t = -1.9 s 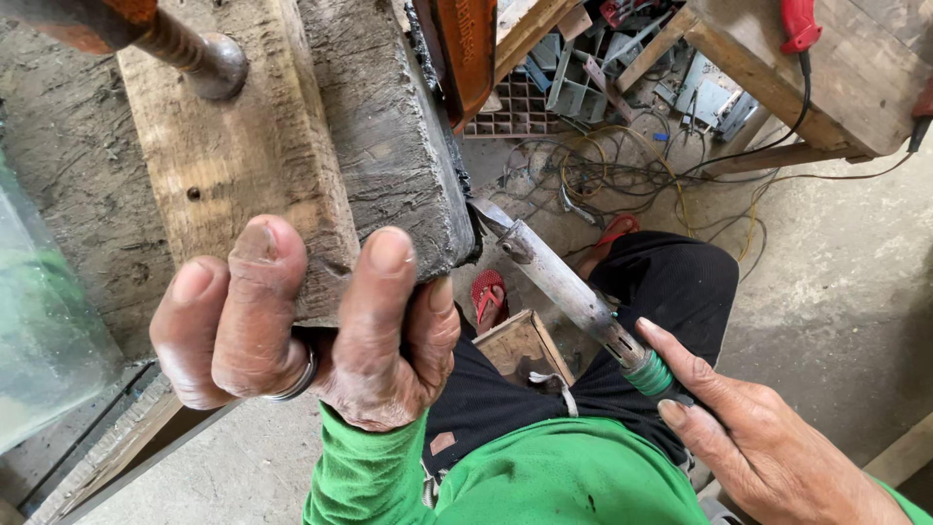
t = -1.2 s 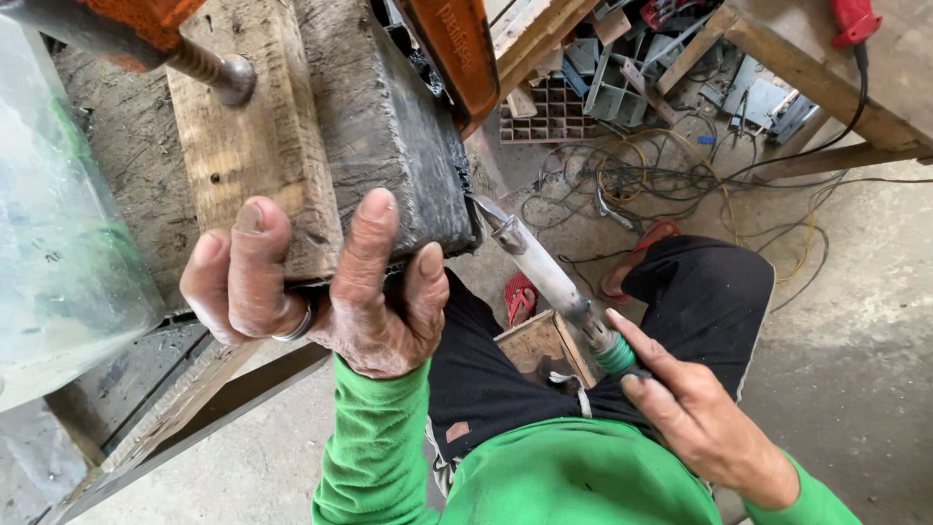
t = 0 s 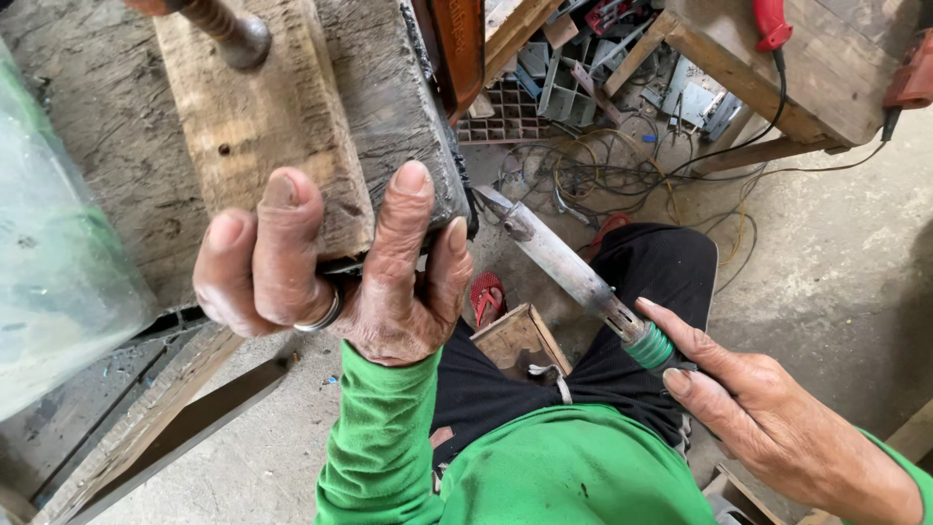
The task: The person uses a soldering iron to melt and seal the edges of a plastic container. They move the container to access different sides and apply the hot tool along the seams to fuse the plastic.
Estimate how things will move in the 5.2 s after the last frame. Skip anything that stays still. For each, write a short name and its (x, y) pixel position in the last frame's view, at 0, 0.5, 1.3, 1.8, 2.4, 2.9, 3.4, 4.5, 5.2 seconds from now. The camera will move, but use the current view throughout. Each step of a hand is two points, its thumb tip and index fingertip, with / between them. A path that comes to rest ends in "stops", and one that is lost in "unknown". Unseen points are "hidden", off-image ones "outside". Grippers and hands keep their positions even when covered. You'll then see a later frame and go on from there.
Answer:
green-handled soldering iron: (593, 293) (574, 306) (579, 304) (578, 321) (586, 309) (574, 308) stops
left hand: (468, 223)/(416, 181) (467, 238)/(413, 191) (464, 250)/(402, 203) (465, 245)/(406, 206) (454, 239)/(399, 196) (449, 232)/(418, 194) (454, 231)/(420, 190) (457, 239)/(400, 205) (455, 238)/(408, 192)
right hand: (672, 378)/(651, 309) (639, 391)/(613, 312) (644, 385)/(623, 314) (641, 403)/(622, 351) (662, 398)/(643, 321) (643, 399)/(629, 320) (638, 398)/(628, 319) (635, 394)/(623, 316) (633, 383)/(611, 318)

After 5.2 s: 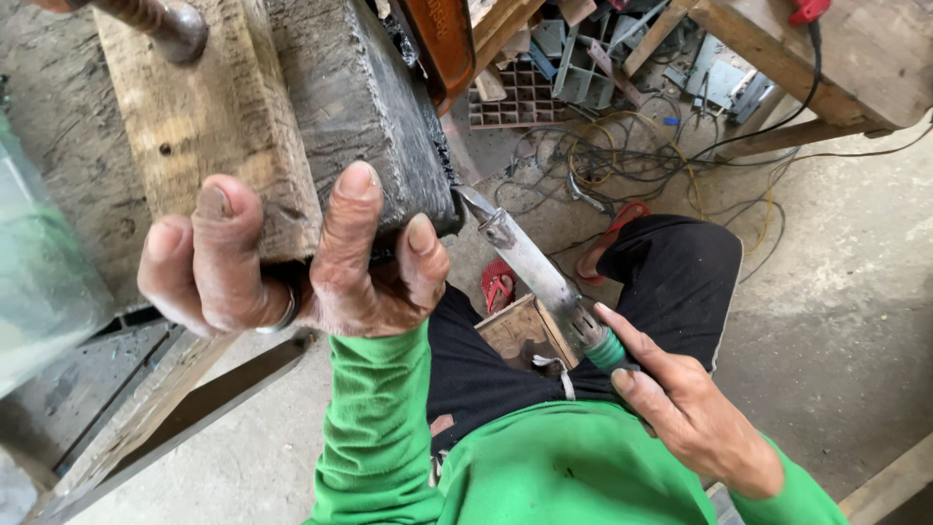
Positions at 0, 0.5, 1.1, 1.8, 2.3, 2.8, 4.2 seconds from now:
left hand: (422, 229)/(367, 180) (436, 233)/(354, 184) (385, 273)/(322, 213) (593, 244)/(561, 247) (575, 241)/(561, 241) (565, 264)/(562, 250) (590, 381)/(628, 358)
right hand: (622, 380)/(603, 312) (621, 397)/(602, 332) (638, 399)/(616, 322) (611, 399)/(602, 327) (611, 400)/(603, 324) (615, 396)/(605, 320) (613, 388)/(600, 329)

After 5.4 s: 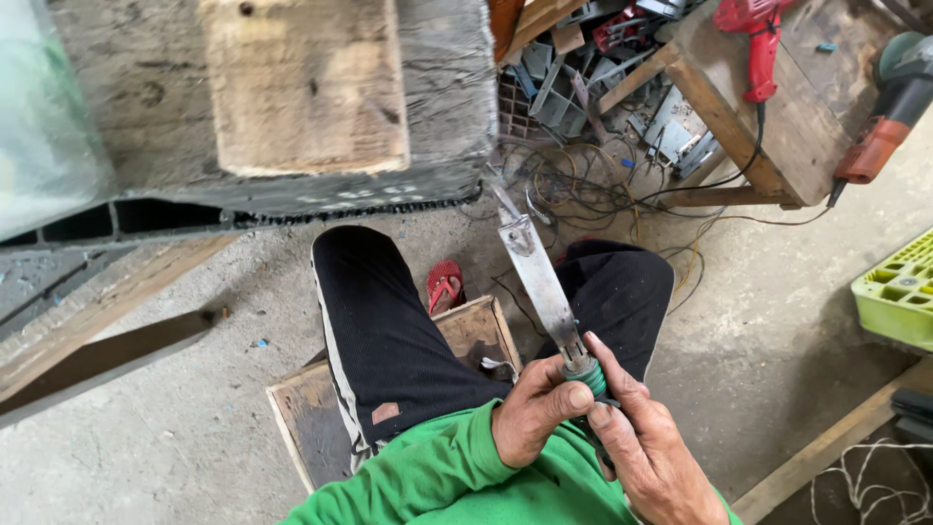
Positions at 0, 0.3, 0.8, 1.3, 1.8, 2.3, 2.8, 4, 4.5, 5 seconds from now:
green-handled soldering iron: (554, 312) (557, 310) (556, 307) (555, 308) (554, 306) (553, 306) (531, 306) (546, 314) stops
left hand: (586, 388)/(622, 384) (580, 388)/(615, 388) (579, 389)/(606, 392) (577, 390)/(609, 384) (575, 389)/(603, 383) (572, 389)/(604, 379) (554, 380)/(588, 366) (584, 394)/(601, 381) (583, 398)/(599, 386) (571, 397)/(589, 384)
right hand: (599, 409)/(591, 342) (599, 404)/(594, 340) (599, 404)/(595, 342) (596, 405)/(595, 341) (592, 403)/(589, 340) (591, 402)/(588, 339) (563, 393)/(563, 329) (590, 405)/(584, 346) (604, 404)/(588, 346) (590, 406)/(578, 344)

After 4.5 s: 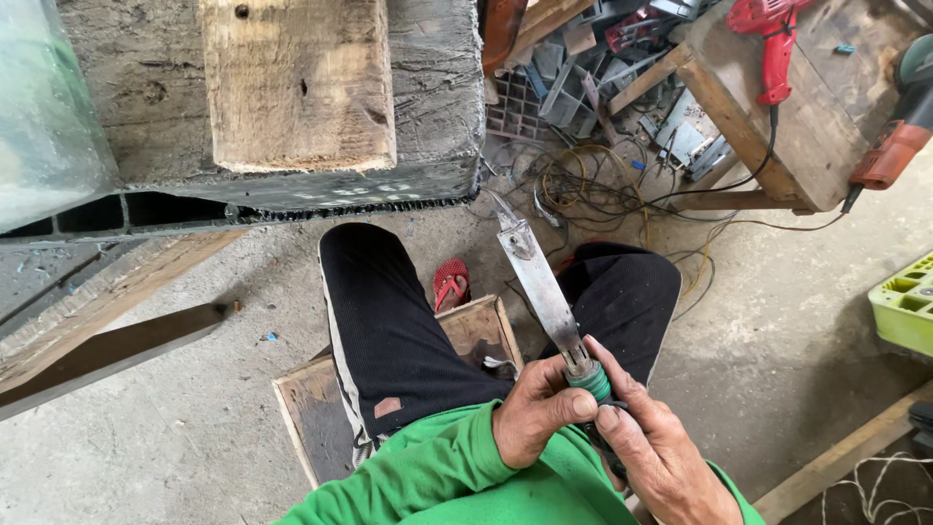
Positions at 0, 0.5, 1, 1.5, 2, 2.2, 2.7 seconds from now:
left hand: (590, 399)/(605, 389) (578, 399)/(595, 386) (570, 399)/(588, 388) (562, 395)/(584, 390) (545, 398)/(575, 389) stops
right hand: (610, 406)/(595, 349) (597, 408)/(585, 346) (592, 413)/(596, 356) (590, 411)/(592, 353) (566, 413)/(567, 352) stops

